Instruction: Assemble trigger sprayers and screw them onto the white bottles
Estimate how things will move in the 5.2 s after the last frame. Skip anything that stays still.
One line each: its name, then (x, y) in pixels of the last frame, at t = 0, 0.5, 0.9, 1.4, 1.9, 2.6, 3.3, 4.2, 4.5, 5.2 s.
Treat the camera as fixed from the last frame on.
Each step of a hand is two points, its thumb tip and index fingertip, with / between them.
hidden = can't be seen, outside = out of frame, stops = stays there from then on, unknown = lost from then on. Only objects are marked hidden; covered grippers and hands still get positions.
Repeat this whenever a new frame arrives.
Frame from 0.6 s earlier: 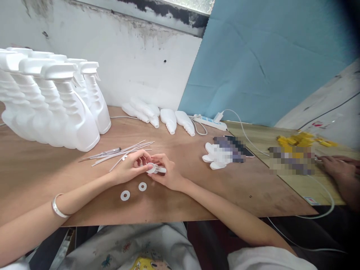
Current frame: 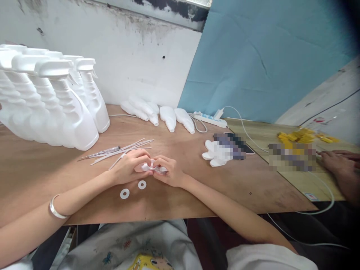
thin white dip tube: hidden hidden hidden hidden hidden hidden (127, 117) (127, 125) stops
left hand: (151, 172)/(150, 167) (151, 171)/(150, 167) (151, 169)/(149, 168) (150, 172)/(150, 167) (151, 171)/(153, 166) (123, 153)/(117, 155) (147, 151)/(146, 153) (147, 156)/(148, 156) (148, 156)/(148, 155) (150, 160)/(148, 156)
right hand: (153, 173)/(154, 170) (153, 173)/(152, 170) (152, 172)/(153, 171) (152, 175)/(154, 164) (153, 174)/(154, 164) (151, 173)/(154, 161) stops

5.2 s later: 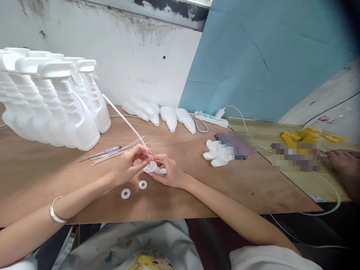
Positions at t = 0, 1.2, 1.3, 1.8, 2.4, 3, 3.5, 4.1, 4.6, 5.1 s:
thin white dip tube: (129, 124) (131, 124) (128, 126) (104, 148) (101, 146) (110, 149) (109, 157) (122, 121) (105, 133) (108, 156)
left hand: (150, 160)/(149, 156) (150, 160)/(150, 158) (151, 161)/(150, 160) (153, 161)/(149, 162) (152, 160)/(144, 169) (153, 163)/(144, 172) (153, 168)/(144, 172) (152, 161)/(150, 163) (152, 159)/(145, 162) (153, 161)/(145, 165)

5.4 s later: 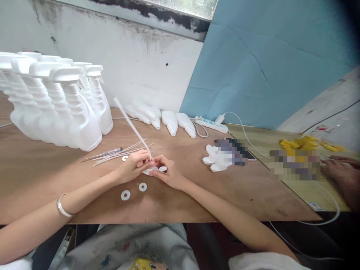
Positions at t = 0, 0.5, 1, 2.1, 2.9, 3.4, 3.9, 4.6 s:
white trigger sprayer head: (155, 170) (154, 171) (154, 170) (144, 161) (141, 156) (138, 165) (137, 171) (139, 167)
thin white dip tube: (134, 129) (146, 128) (148, 128) (174, 138) (160, 136) hidden hidden hidden
white plastic bottle: (170, 121) (170, 121) (175, 119) (266, 5) outside (194, 134) (188, 144) (185, 142)
left hand: (153, 163)/(151, 167) (156, 174)/(155, 168) (153, 174)/(156, 168) (150, 163)/(153, 159) (148, 160)/(146, 150) (148, 154)/(148, 154) (148, 152)/(149, 158) (150, 159)/(149, 155)
right hand: (150, 175)/(152, 165) (174, 133)/(181, 132) (177, 127)/(184, 124) (219, 61)/(203, 61) (171, 95)/(185, 75) (165, 155)/(164, 148) (160, 161)/(157, 155) (162, 159)/(160, 154)

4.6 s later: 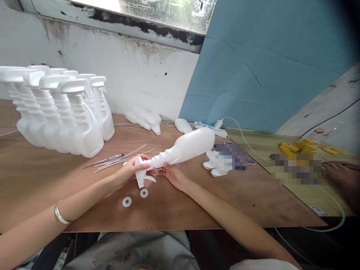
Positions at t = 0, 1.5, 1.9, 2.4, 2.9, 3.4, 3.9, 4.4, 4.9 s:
white trigger sprayer head: (141, 173) (145, 176) (147, 179) (147, 179) (147, 178) (152, 189) (181, 172) (178, 122) (187, 118)
white plastic bottle: (186, 148) (181, 145) (178, 142) (179, 144) (160, 141) (160, 152) (173, 158) (180, 155) (181, 149)
left hand: (152, 165)/(150, 160) (151, 161)/(158, 164) (155, 169)/(156, 175) (155, 171)/(152, 179) (149, 162)/(157, 170) (153, 177)/(162, 188) (157, 175)/(163, 193) (155, 179)/(158, 184) (155, 181)/(158, 186)
right hand: (163, 164)/(161, 159) (163, 161)/(161, 161) (161, 162)/(160, 161) (161, 161)/(164, 167) (159, 167)/(158, 159) (158, 178)/(162, 166) (169, 161)/(179, 150) (167, 128)/(171, 129) (175, 121)/(178, 125)

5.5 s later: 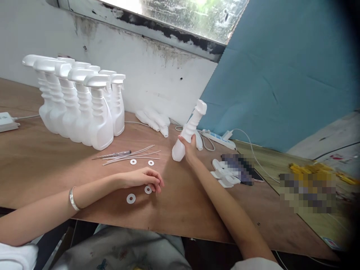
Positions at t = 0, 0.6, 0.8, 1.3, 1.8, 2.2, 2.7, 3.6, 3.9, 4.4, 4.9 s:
white trigger sprayer head: (200, 108) (188, 101) (182, 99) (170, 95) (150, 88) (137, 85) (129, 82) stops
white plastic bottle: (185, 140) (175, 131) (169, 128) (159, 125) (143, 121) (133, 119) (127, 117) stops
white ring gasket: (148, 190) (148, 190) (148, 190) (148, 190) (148, 190) (148, 190) (148, 190) (148, 190) (147, 186) (146, 182) (146, 171)
white trigger sprayer head: hidden hidden hidden hidden hidden hidden hidden hidden (218, 165) (218, 165) (211, 169)
left hand: (163, 183)/(163, 188) (162, 184)/(163, 189) (162, 184)/(163, 189) (163, 184)/(163, 189) (162, 184)/(164, 188) (156, 185)/(161, 189) (158, 186)/(161, 191) (150, 202)/(158, 191) (152, 194)/(153, 187) (152, 192)/(152, 187) (153, 191)/(154, 186)
right hand: (181, 136)/(187, 132) (170, 131)/(181, 129) (163, 128)/(177, 128) (153, 126)/(166, 124) (139, 122)/(149, 118) (126, 122)/(139, 116) (122, 126)/(138, 118) (178, 151)/(176, 151) (189, 159)/(186, 154) (202, 165)/(199, 160) (198, 169)/(192, 161)

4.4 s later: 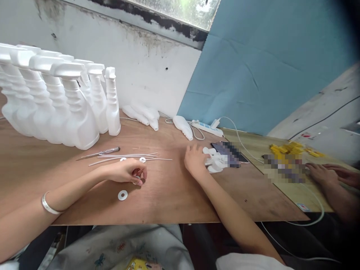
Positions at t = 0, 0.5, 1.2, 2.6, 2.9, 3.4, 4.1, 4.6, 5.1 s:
white ring gasket: (137, 177) (136, 165) (134, 150) (146, 168) (147, 169) hidden hidden hidden hidden
white trigger sprayer head: (207, 152) (200, 157) (189, 149) (143, 172) (144, 172) (143, 169) (143, 169) (144, 168) (148, 170)
left hand: (143, 185)/(144, 181) (144, 184)/(145, 179) (140, 145)/(135, 146) (150, 167)/(146, 161) (150, 166)/(147, 163) (150, 173)/(147, 167) (149, 172)/(144, 171) (148, 172)/(144, 172) (148, 173)/(148, 169)
right hand: (192, 154)/(189, 149) (188, 158)/(182, 151) (187, 153)/(178, 146) (144, 175)/(146, 167) (144, 176)/(147, 169) (147, 173)/(150, 170) (147, 173)/(149, 173) (147, 173)/(150, 173) (147, 174)/(152, 166)

